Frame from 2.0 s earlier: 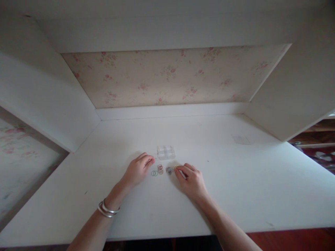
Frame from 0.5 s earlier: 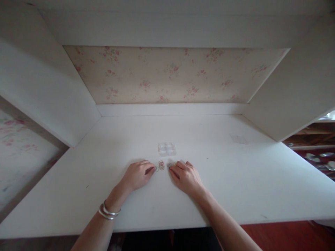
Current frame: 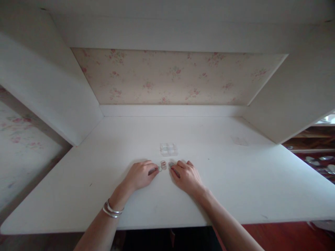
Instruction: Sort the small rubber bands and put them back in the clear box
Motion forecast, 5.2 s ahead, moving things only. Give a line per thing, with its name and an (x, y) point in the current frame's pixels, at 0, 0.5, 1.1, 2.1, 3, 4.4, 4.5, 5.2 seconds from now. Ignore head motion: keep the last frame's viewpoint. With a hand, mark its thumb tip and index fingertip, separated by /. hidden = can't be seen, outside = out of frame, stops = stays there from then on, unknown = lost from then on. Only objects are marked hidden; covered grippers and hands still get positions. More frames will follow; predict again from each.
green rubber band: (159, 169) (159, 168) (159, 168) (155, 163) (167, 145) hidden hidden hidden
left hand: (158, 171)/(158, 171) (156, 169)/(158, 171) (157, 169)/(158, 170) (155, 166)/(156, 168) (167, 145)/(167, 146) (151, 158)/(153, 160) stops
right hand: (173, 169)/(174, 173) (178, 166)/(175, 166) (176, 164)/(173, 165) (176, 144)/(174, 146) (188, 152)/(185, 154) (179, 158)/(179, 162) stops

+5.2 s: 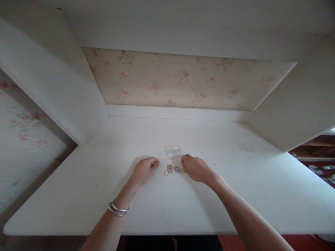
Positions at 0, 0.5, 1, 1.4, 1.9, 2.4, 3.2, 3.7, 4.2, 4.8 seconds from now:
green rubber band: (166, 173) (166, 173) (166, 173) (166, 173) (167, 174) (169, 148) hidden hidden hidden hidden
blue-gray rubber band: (182, 162) (181, 149) (178, 145) hidden hidden hidden hidden hidden hidden hidden
left hand: (158, 162)/(159, 164) (158, 162)/(159, 165) (158, 162)/(159, 164) (166, 174)/(167, 176) (167, 175)/(167, 178) (171, 148)/(171, 150) (170, 156)/(171, 157) (169, 157)/(170, 157) (165, 159)/(166, 159) (167, 161)/(168, 163)
right hand: (186, 163)/(184, 164) (183, 150)/(184, 153) (181, 145)/(180, 146) (184, 148)/(182, 151) (192, 155)/(189, 156) (193, 153)/(190, 154) (193, 153)/(189, 155) (181, 174)/(180, 174) (178, 171)/(178, 174) (183, 163)/(180, 165)

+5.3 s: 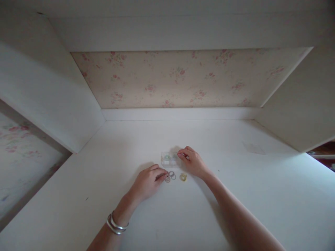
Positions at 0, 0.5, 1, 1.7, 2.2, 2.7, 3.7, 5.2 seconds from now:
pink rubber band: (167, 174) (167, 174) (165, 164) hidden hidden hidden hidden hidden
pink rubber band: hidden hidden (166, 175) (166, 175) (166, 175) (166, 175) (167, 164) hidden
left hand: (166, 175)/(169, 176) (166, 175)/(168, 176) (164, 165)/(166, 165) (159, 167)/(163, 168) (160, 169)/(164, 171) (163, 178)/(167, 177) (163, 166)/(167, 166) (167, 177)/(170, 180)
right hand: (180, 155)/(177, 157) (180, 153)/(177, 156) (187, 152)/(184, 153) (173, 173)/(170, 174) (169, 176)/(165, 178) (170, 164)/(167, 165) (171, 175)/(170, 179) (171, 163)/(168, 166)

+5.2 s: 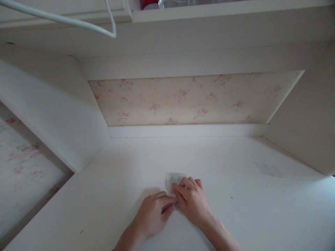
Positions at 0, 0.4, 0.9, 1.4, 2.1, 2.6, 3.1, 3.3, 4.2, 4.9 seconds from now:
tan rubber band: (175, 205) (176, 207) (175, 208) hidden hidden (174, 207) (175, 210) (174, 209) (174, 187) (174, 187)
left hand: (172, 206)/(176, 210) (172, 205)/(176, 212) (166, 191)/(170, 192) (170, 190)/(175, 189) (165, 192)/(170, 190) (171, 206)/(173, 210) (170, 210)/(172, 215) (170, 208)/(171, 212) (172, 188)/(174, 188) (163, 193)/(172, 186)
right hand: (177, 188)/(174, 191) (183, 184)/(180, 185) (182, 197)/(179, 200) (180, 209)/(176, 213) (178, 206)/(175, 209) (179, 190)/(175, 188) (194, 180)/(191, 182) (192, 181)/(189, 183) (191, 182)/(188, 184) (187, 196)/(185, 201)

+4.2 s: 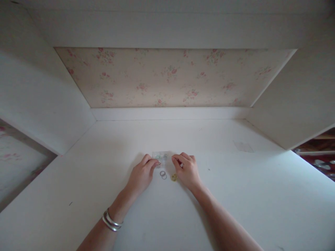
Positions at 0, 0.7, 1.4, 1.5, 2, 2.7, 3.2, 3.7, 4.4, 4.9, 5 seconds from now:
dark gray rubber band: (163, 174) (163, 174) (163, 174) (163, 174) (163, 174) (163, 174) (163, 174) (163, 174) (164, 167) (168, 154) (166, 155)
left hand: (156, 164)/(158, 164) (148, 168)/(157, 162) (151, 171)/(157, 171) (152, 173)/(159, 173) (153, 175)/(160, 175) (154, 175)/(160, 175) (155, 175)/(160, 175) (153, 176)/(158, 178) (154, 177)/(158, 179) (163, 185)/(167, 184) (163, 186)/(166, 186)
right hand: (174, 158)/(171, 160) (169, 170)/(167, 174) (171, 165)/(166, 165) (175, 159)/(170, 158) (175, 156)/(170, 155) (171, 156)/(167, 154) (171, 156)/(166, 155) (170, 165)/(166, 166) (168, 167)/(165, 170) (171, 154)/(168, 154) (169, 155)/(166, 155)

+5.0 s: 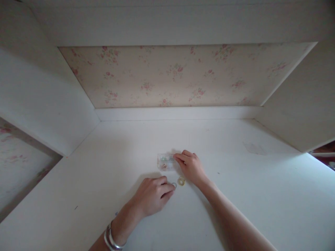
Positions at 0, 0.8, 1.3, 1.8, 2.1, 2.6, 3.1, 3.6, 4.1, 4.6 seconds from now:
dark gray rubber band: (174, 185) (174, 164) (176, 157) (174, 161) hidden hidden hidden hidden hidden hidden
yellow rubber band: hidden (183, 180) (183, 180) (183, 180) (183, 180) (182, 180) (182, 180) (181, 173) (174, 166) (171, 166)
left hand: (172, 191)/(174, 191) (171, 166)/(172, 167) (174, 157)/(175, 159) (167, 170)/(166, 171) (170, 180)/(170, 183) (165, 180)/(165, 183) (168, 182)/(169, 185) (173, 188)/(176, 189) (177, 192)/(182, 189) (179, 190)/(182, 189)
right hand: (177, 157)/(173, 158) (190, 153)/(186, 153) (190, 153)/(186, 152) (190, 154)/(186, 154) (186, 166)/(183, 166) (188, 177)/(184, 179) (187, 184)/(183, 182) (184, 175)/(180, 176) (178, 167)/(173, 166) (182, 164)/(177, 163)

